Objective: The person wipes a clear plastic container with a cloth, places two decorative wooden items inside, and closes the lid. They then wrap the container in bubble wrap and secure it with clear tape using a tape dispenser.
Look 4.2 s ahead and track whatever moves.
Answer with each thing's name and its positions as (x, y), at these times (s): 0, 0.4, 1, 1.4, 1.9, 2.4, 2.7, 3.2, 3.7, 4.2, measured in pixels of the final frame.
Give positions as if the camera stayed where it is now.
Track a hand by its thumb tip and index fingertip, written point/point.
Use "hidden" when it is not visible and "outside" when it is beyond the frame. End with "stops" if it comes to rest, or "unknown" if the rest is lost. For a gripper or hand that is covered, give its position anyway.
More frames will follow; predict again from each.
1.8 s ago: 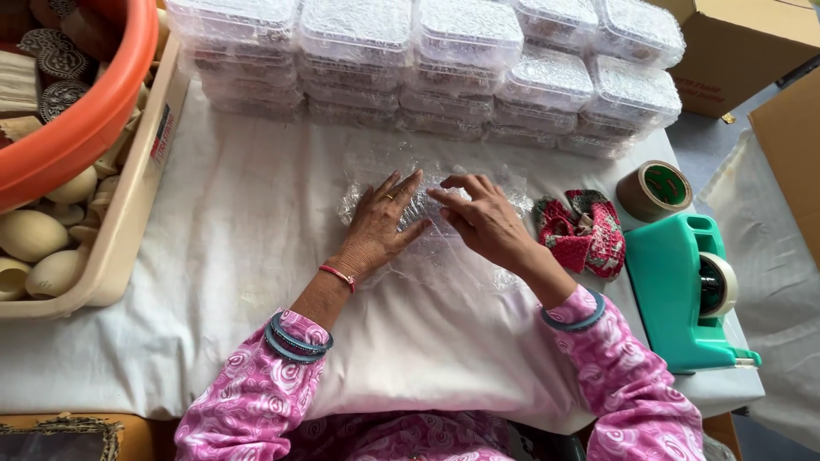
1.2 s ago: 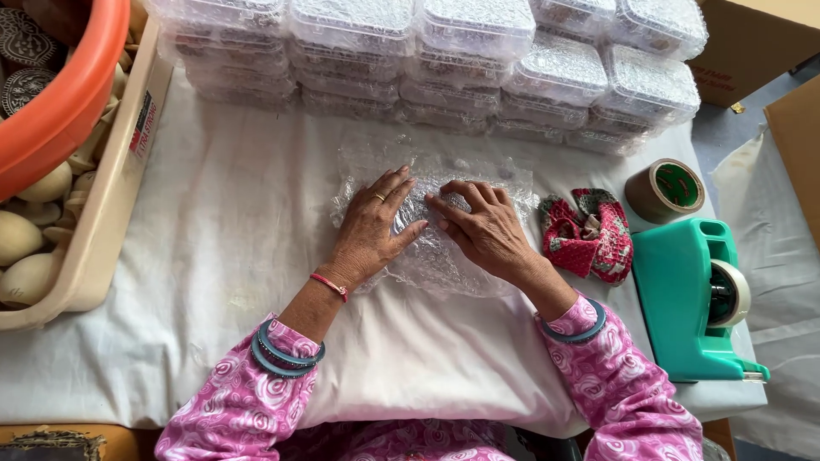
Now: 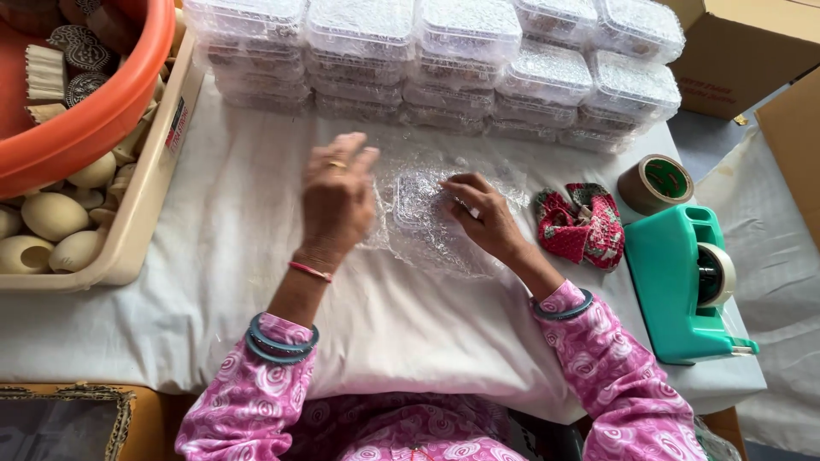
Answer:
left hand: (363, 175)/(370, 153) (404, 202)/(409, 184) (408, 214)/(427, 186) (407, 216)/(420, 190) (422, 214)/(428, 183) (406, 202)/(408, 181) (404, 206)/(405, 184) (405, 210)/(412, 182) (401, 207)/(408, 175) (405, 211)/(412, 173)
right hand: (444, 209)/(436, 190) (448, 212)/(456, 174) (450, 222)/(448, 179) (451, 220)/(449, 177) (455, 212)/(463, 177) (433, 244)/(432, 204) (431, 240)/(442, 186) (428, 238)/(426, 195) (438, 225)/(442, 181) (436, 223)/(442, 182)

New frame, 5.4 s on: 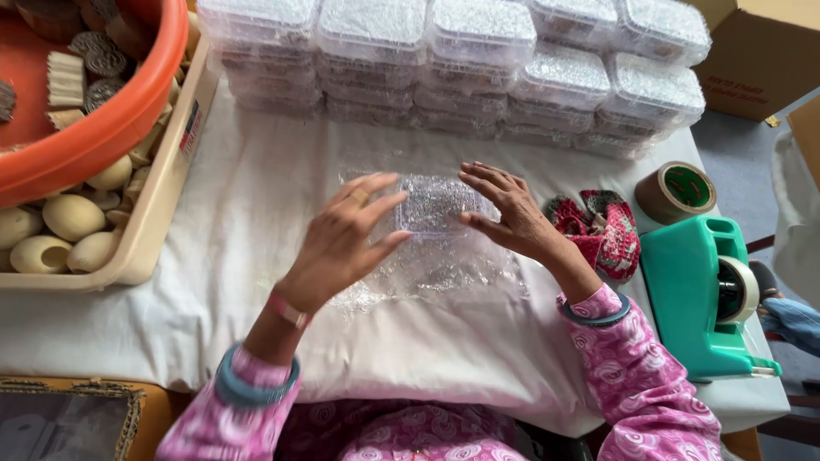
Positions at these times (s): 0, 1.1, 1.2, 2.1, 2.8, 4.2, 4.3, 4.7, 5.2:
bubble wrap sheet: (429, 241) (435, 222) (434, 214) (420, 217) (415, 191) stops
left hand: (411, 236)/(400, 194) (371, 164)/(393, 180) (364, 163)/(383, 178) (367, 167)/(347, 131) (302, 131)/(295, 122) (443, 225)/(434, 182) (442, 225)/(438, 183) (439, 219)/(431, 193) (429, 215)/(424, 207)
right hand: (464, 214)/(462, 172) (514, 187)/(497, 209) (517, 184)/(491, 205) (445, 296)/(425, 262) (450, 218)/(451, 210) (478, 227)/(482, 200) (471, 235)/(473, 209) (481, 216)/(486, 209) (470, 207)/(468, 186)

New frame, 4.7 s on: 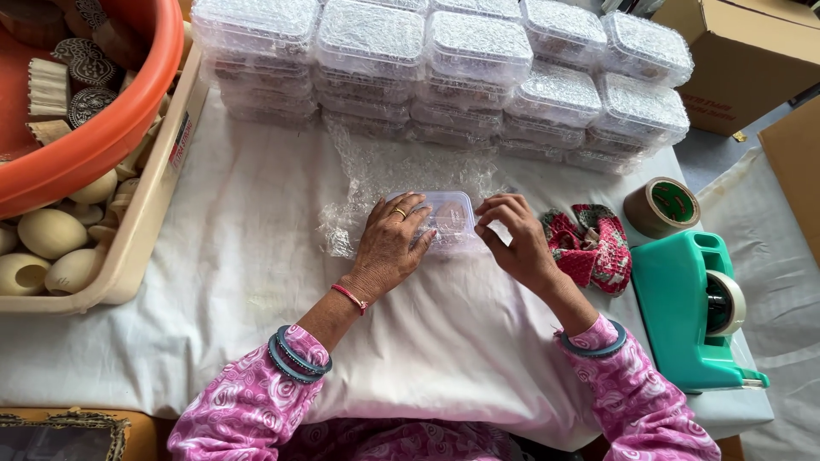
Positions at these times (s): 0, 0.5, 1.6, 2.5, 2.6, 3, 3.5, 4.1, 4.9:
clear plastic container with wooden items: (433, 222) (433, 226) (427, 221) (425, 215) (424, 216) (418, 215) (412, 214) stops
bubble wrap sheet: (416, 200) (412, 204) (413, 210) (409, 214) (408, 213) (404, 211) (398, 201) (400, 205) (396, 209)
left hand: (434, 233)/(426, 207) (424, 230)/(419, 222) (422, 237)/(420, 225) (436, 279)/(435, 277) (437, 281)/(434, 279) (438, 283)/(433, 281) (410, 220)/(398, 218) (341, 175)/(333, 172) (438, 273)/(439, 226)
right hand: (476, 231)/(481, 224) (465, 222)/(463, 202) (454, 256)/(434, 194) (449, 250)/(427, 191) (448, 252)/(423, 193) (442, 249)/(417, 189) (465, 234)/(462, 214) (453, 202)/(445, 187) (422, 173)/(414, 147)

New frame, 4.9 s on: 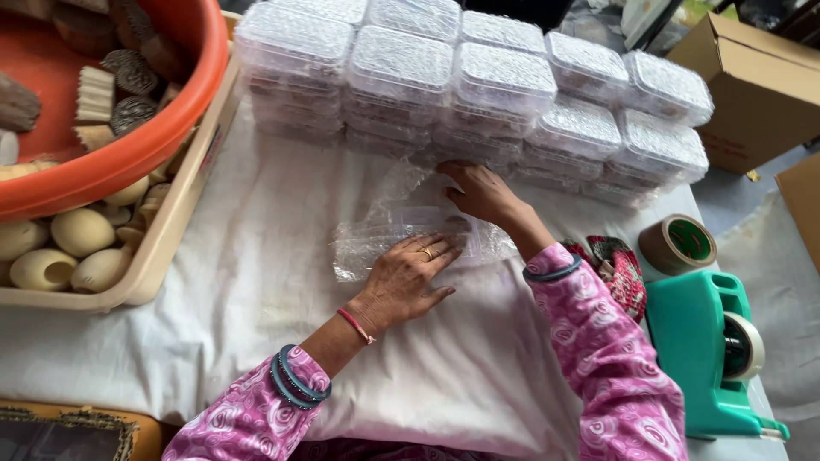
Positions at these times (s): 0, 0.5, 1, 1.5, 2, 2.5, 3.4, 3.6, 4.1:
clear plastic container with wooden items: (430, 236) (428, 231) (444, 245) (442, 244) (441, 250) (441, 253) (452, 252) (447, 249) (441, 251)
bubble wrap sheet: (416, 227) (410, 222) (432, 236) (445, 243) (445, 248) (442, 252) stops
left hand: (455, 292)/(459, 246) (443, 287)/(457, 245) (428, 265)/(449, 253) (400, 234)/(406, 184) (417, 252)/(414, 248) (445, 279)/(429, 229) (447, 277)/(451, 228) (444, 275)/(444, 239) (444, 275)/(442, 240)
right hand: (443, 192)/(436, 167) (446, 196)/(451, 199) (454, 249)/(450, 237) (456, 253)/(452, 239) (456, 258)/(453, 241) (454, 266)/(454, 255) (502, 245)/(495, 241) (517, 265)/(513, 260) (467, 283)/(456, 244)

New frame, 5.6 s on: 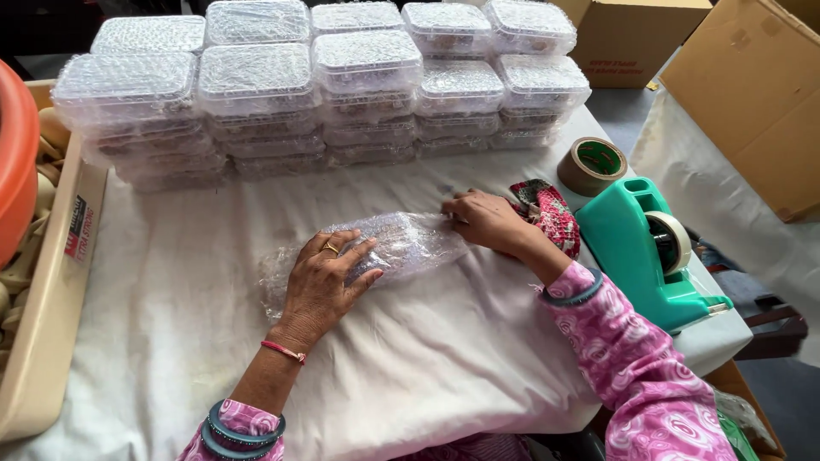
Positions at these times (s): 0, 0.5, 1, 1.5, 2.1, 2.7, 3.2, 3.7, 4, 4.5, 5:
strip of clear tape: hidden hidden hidden (694, 283) (727, 325) (723, 319) (567, 289) (376, 253) (372, 247) (373, 247) (374, 237)
left hand: (380, 273)/(370, 240) (385, 272)/(376, 240) (378, 271)/(373, 227) (374, 272)/(364, 223) (374, 274)/(362, 224) (384, 268)/(364, 213) (396, 270)/(359, 200) (393, 268)/(356, 198) (395, 269)/(351, 197) (395, 268)/(337, 191) (394, 269)/(351, 194)
right hand: (444, 228)/(444, 216) (429, 254)/(425, 244) (706, 266)/(713, 258) (706, 293)/(695, 290) (740, 329)/(730, 338) (734, 331)/(728, 340) (650, 326)/(648, 328) (383, 252)/(386, 246) (374, 246)/(389, 238) (372, 252)/(387, 238) (377, 230)/(378, 227)

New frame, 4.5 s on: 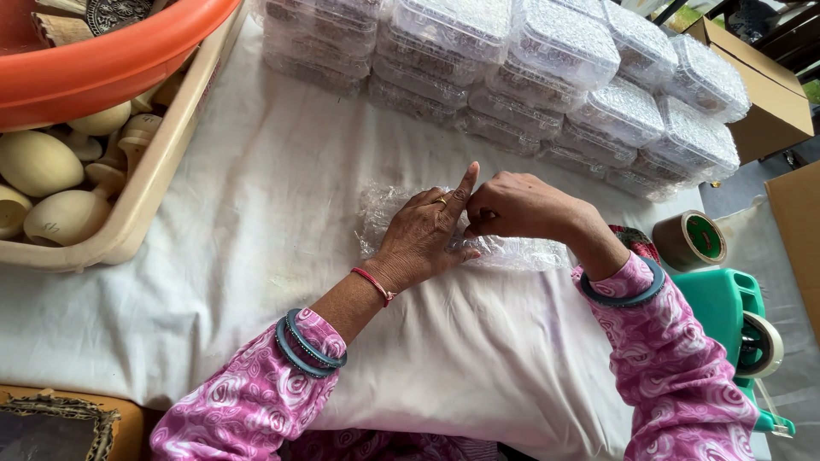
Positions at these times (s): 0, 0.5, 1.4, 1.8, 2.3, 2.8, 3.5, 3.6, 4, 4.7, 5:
clear plastic container with wooden items: (466, 233) (469, 231) (471, 230) (470, 231) (476, 232) (483, 232) (478, 235) (483, 234) (484, 235) (476, 232) (474, 231)
bubble wrap sheet: (461, 233) (466, 231) (468, 230) (468, 231) (474, 231) (478, 233) (475, 236) (480, 237) (481, 236) (468, 232) (471, 233)
left hand: (478, 258)/(471, 162) (477, 259)/(482, 171) (473, 258)/(480, 169) (476, 261)/(476, 168) (480, 223)/(470, 159) (443, 203)/(433, 183) (428, 169)/(429, 146) (448, 205)/(435, 171) (450, 254)/(443, 223) (397, 219)/(375, 190) (417, 199)/(406, 157)
right hand: (467, 234)/(484, 227) (487, 216)/(486, 214) (482, 208)/(479, 202) (474, 216)/(482, 205) (511, 182)/(518, 178) (451, 246)/(456, 184) (459, 221)/(452, 196) (475, 220)/(467, 200) (469, 228)/(468, 214) (467, 243)/(449, 222) (463, 243)/(448, 226)

